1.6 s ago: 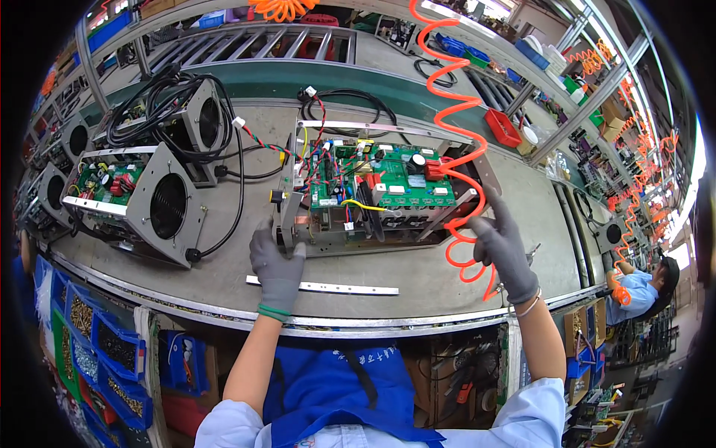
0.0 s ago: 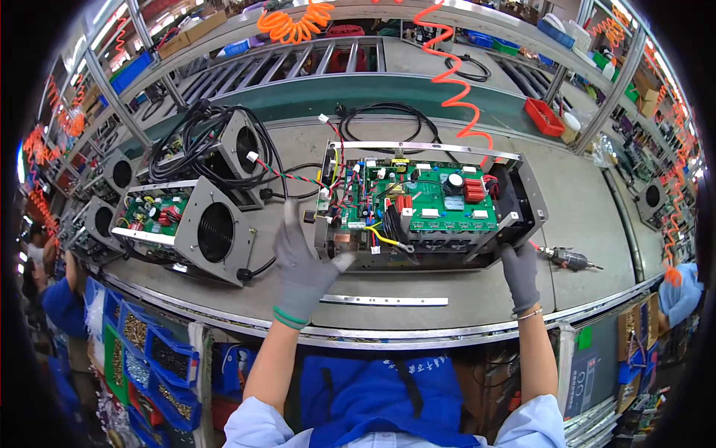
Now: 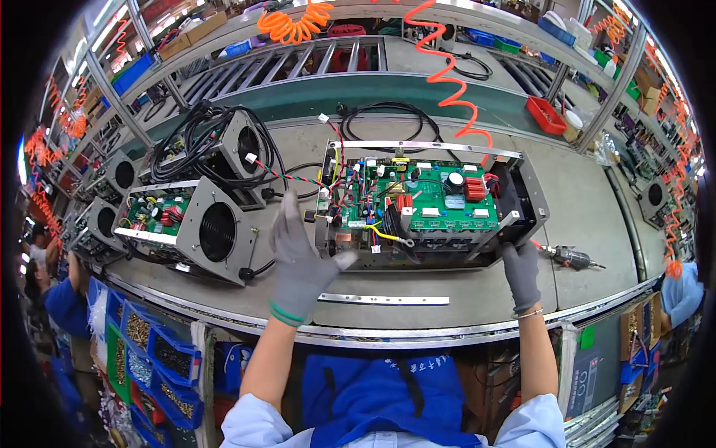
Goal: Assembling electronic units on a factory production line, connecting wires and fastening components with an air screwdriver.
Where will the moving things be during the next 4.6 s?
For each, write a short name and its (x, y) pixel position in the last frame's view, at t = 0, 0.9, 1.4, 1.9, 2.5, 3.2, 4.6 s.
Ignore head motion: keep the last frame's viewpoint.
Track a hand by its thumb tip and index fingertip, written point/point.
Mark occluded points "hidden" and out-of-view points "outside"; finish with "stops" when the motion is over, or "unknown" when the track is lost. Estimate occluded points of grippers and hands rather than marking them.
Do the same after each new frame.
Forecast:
bunch of colored wires with white connectors: (313, 179) (339, 160) (354, 147) (301, 163) (303, 174) (316, 172) (324, 160)
left hand: (350, 248)/(296, 197) (352, 163)/(343, 103) (341, 167)/(362, 126) (294, 130)/(294, 132) (285, 145)/(284, 142) (276, 102)/(277, 88) (340, 203)/(343, 169)

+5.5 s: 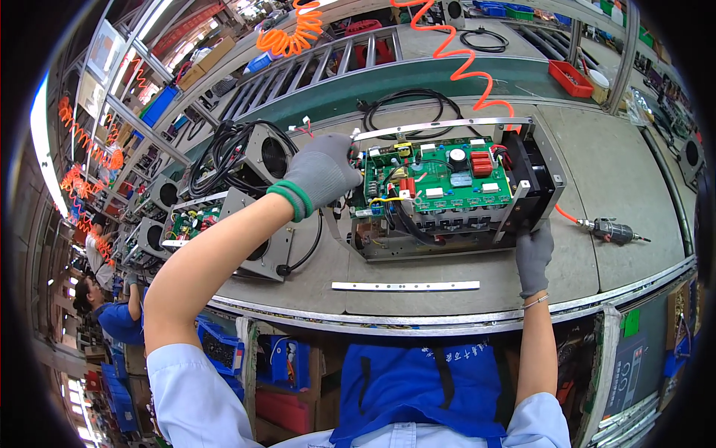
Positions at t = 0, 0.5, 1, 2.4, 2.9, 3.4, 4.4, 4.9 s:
bunch of colored wires with white connectors: (339, 155) (342, 163) (343, 156) (338, 160) (325, 178) (351, 163) (335, 172) (343, 170)
left hand: (355, 171)/(349, 159) (355, 164)/(356, 165) (337, 182)/(342, 175) (340, 130)/(339, 127) (277, 199)/(275, 183) (369, 197)/(348, 156) (357, 177)/(370, 171) (365, 184)/(366, 180)
right hand: (525, 221)/(529, 211) (525, 221)/(532, 211) (525, 222)/(531, 213) (525, 220)/(531, 211) (557, 262)/(577, 229) (362, 139)/(351, 129) (389, 206)/(380, 178) (388, 188)/(382, 170)

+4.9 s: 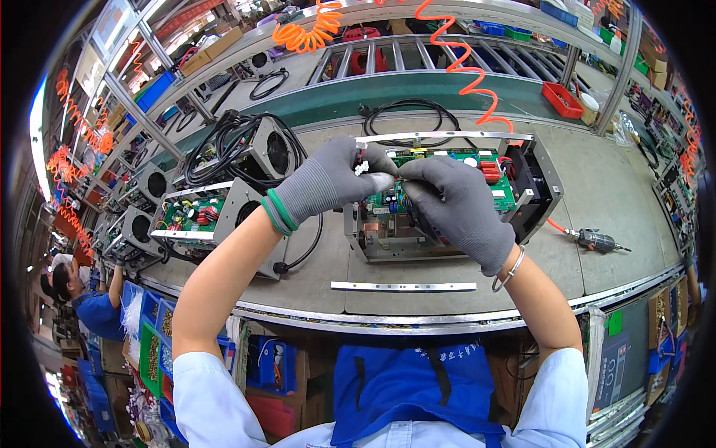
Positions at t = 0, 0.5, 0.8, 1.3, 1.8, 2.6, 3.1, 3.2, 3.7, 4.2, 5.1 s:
bunch of colored wires with white connectors: (365, 168) (361, 168) (361, 170) (360, 189) (358, 179) (342, 160) (349, 165) (352, 165) (356, 165) (355, 164) (356, 145)
left hand: (388, 183)/(386, 180) (386, 181)/(383, 176) (387, 185)/(384, 181) (363, 196)/(365, 190) (348, 206)/(354, 202) (356, 136)/(357, 148) (330, 126)/(346, 137) (332, 127)/(348, 138) (337, 125)/(356, 137) (336, 125)/(356, 137) (364, 137)/(370, 127)
right hand: (411, 188)/(407, 171) (406, 195)/(405, 181) (403, 194)/(402, 181) (400, 196)/(403, 185) (408, 196)/(415, 185) (408, 196)/(413, 182) (370, 151)/(372, 146) (369, 166)/(371, 160) (384, 176)/(381, 170) (375, 178)/(377, 170) (377, 138)/(385, 141)

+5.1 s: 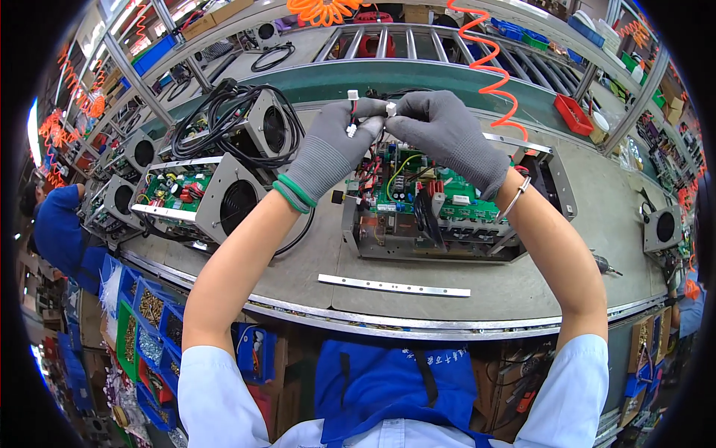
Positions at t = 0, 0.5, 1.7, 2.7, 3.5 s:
bunch of colored wires with white connectors: (368, 131) (368, 133) (361, 164) (337, 136) (343, 135)
left hand: (379, 123)/(384, 113) (383, 134)/(383, 129) (360, 164)/(355, 156) (333, 94)/(335, 100) (328, 88)/(326, 76)
right hand: (394, 126)/(399, 130) (394, 121)/(393, 121) (408, 199)/(407, 189) stops

